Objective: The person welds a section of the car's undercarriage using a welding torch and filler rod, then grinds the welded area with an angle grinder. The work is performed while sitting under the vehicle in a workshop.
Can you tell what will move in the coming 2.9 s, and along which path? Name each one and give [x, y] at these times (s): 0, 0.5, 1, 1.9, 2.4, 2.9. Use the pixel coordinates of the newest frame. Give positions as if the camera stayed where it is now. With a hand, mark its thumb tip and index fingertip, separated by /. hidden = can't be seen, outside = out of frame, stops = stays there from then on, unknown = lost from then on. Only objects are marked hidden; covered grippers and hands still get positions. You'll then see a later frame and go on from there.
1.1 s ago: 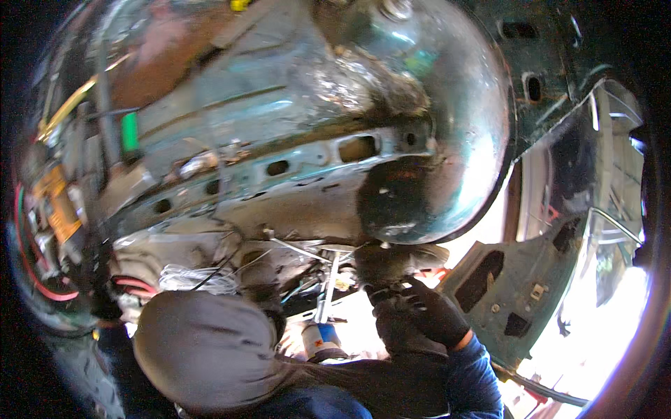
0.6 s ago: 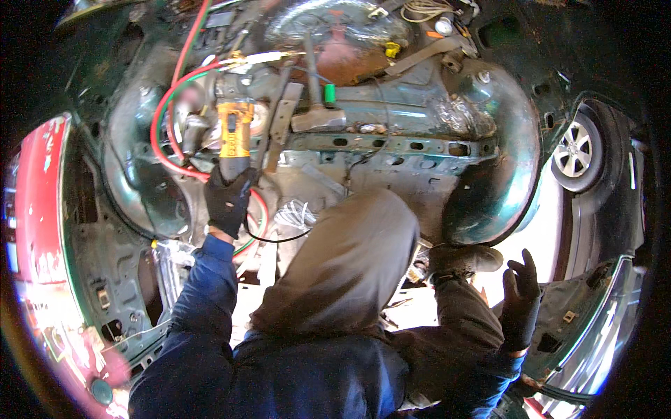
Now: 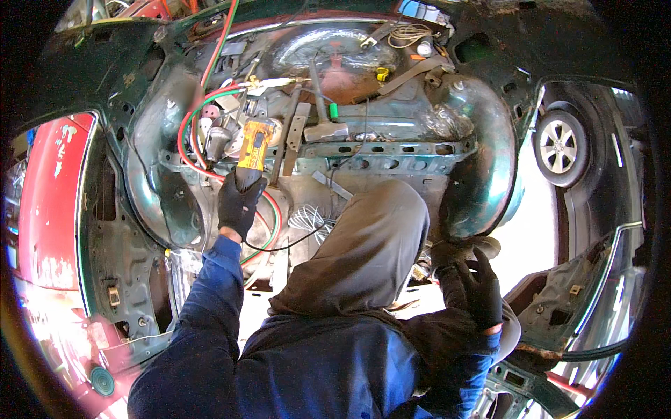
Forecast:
yellow and black angle grinder: [253, 150] [354, 105] [361, 108] [368, 112] [387, 118] [387, 118]
left hand: [265, 180]/[247, 176] [357, 135]/[331, 116] [362, 142]/[345, 118] [369, 142]/[351, 120] [462, 273]/[477, 231] [416, 303]/[447, 275]
right hand: [457, 274]/[469, 246] [452, 268]/[462, 248] [449, 268]/[459, 245] [478, 256]/[482, 240] [478, 260]/[453, 255] [470, 243]/[456, 247]

